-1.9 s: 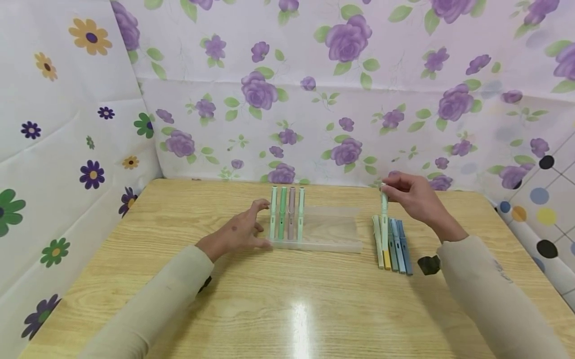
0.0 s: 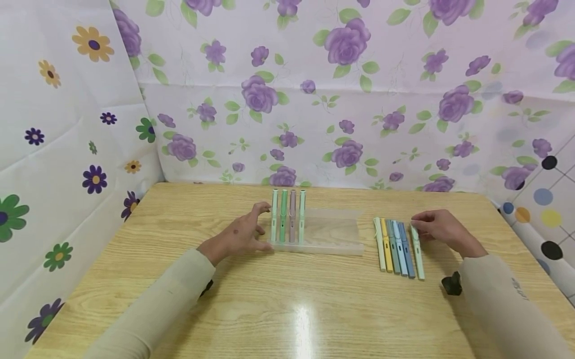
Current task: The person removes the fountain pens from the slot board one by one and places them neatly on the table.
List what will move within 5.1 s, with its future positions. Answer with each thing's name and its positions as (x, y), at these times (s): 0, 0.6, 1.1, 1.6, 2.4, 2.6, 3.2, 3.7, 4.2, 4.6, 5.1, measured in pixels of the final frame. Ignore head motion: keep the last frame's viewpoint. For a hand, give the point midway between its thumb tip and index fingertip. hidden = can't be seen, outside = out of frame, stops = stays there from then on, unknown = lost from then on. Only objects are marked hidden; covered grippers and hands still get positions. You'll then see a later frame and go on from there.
pale mint fountain pen: (302, 216) (302, 216) (302, 216) (302, 216) (302, 216) (302, 216) (302, 216) (302, 216) (302, 216) (303, 218) (317, 218)
right hand: (404, 220) (398, 221) (398, 222) (401, 219) (376, 196) (362, 191) (330, 190) (308, 190) (300, 193) (299, 198) (314, 187)

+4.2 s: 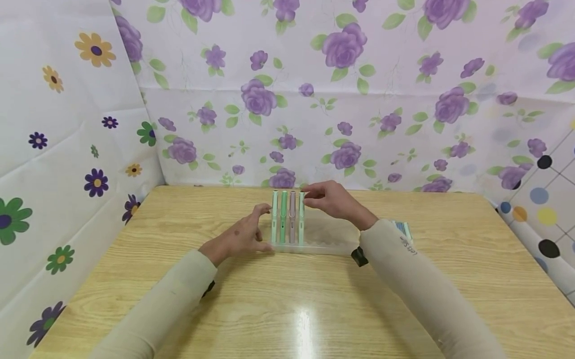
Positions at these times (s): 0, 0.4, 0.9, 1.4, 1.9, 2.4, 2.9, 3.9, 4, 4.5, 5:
pale mint fountain pen: (301, 218) (302, 219) (317, 218) (347, 217) (381, 216) (403, 220) (418, 232) (417, 250) (418, 250) (418, 250) (416, 242)
right hand: (299, 195) (299, 199) (313, 188) (340, 182) (370, 179) (391, 185) (406, 198) (404, 221) (403, 221) (403, 223) (403, 206)

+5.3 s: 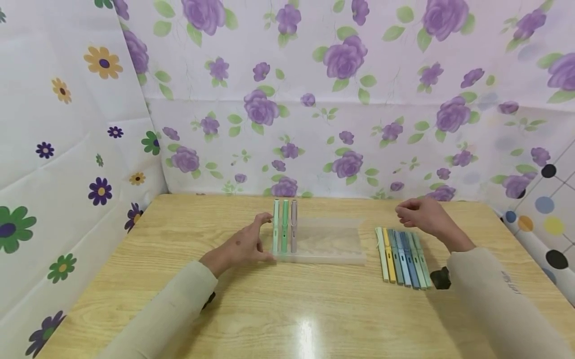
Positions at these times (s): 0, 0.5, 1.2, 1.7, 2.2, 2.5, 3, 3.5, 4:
mauve fountain pen: (294, 225) (294, 225) (294, 225) (294, 225) (294, 225) (294, 226) (304, 225) (344, 223) (369, 225)
right hand: (389, 208) (353, 205) (317, 207) (298, 205) (291, 201) (288, 202) (301, 196) (337, 191) (360, 193)

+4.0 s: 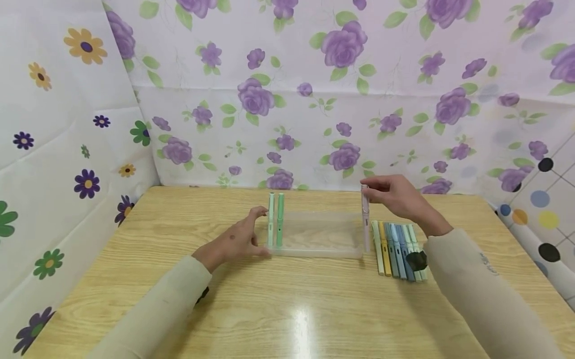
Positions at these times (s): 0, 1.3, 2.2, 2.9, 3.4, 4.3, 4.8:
mauve fountain pen: (366, 219) (420, 231) (423, 252) (424, 255) (425, 255) (422, 250) (422, 250)
right hand: (358, 187) (408, 199) (412, 221) (412, 228) (411, 226) (373, 199) (340, 191)

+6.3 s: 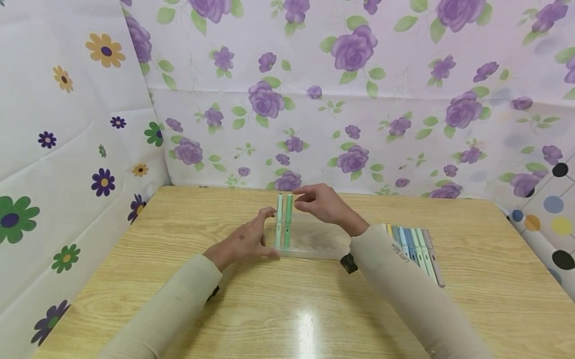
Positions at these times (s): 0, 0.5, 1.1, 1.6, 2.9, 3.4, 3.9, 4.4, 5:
bright green fountain pen: (288, 220) (290, 223) (297, 221) (319, 222) (397, 227) (436, 234) (444, 247) (440, 256) (441, 258)
right hand: (290, 198) (287, 200) (302, 199) (322, 198) (400, 196) (424, 198) (428, 212) (424, 222) (425, 228)

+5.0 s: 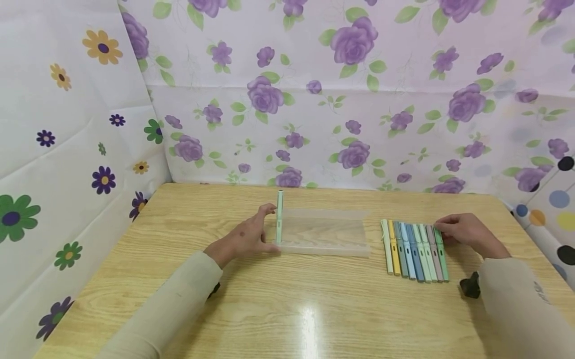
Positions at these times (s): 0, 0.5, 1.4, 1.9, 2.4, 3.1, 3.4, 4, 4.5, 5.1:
right hand: (427, 224) (428, 224) (392, 204) (367, 196) (342, 195) (309, 192) (299, 194) (284, 193) (279, 193) (287, 198)

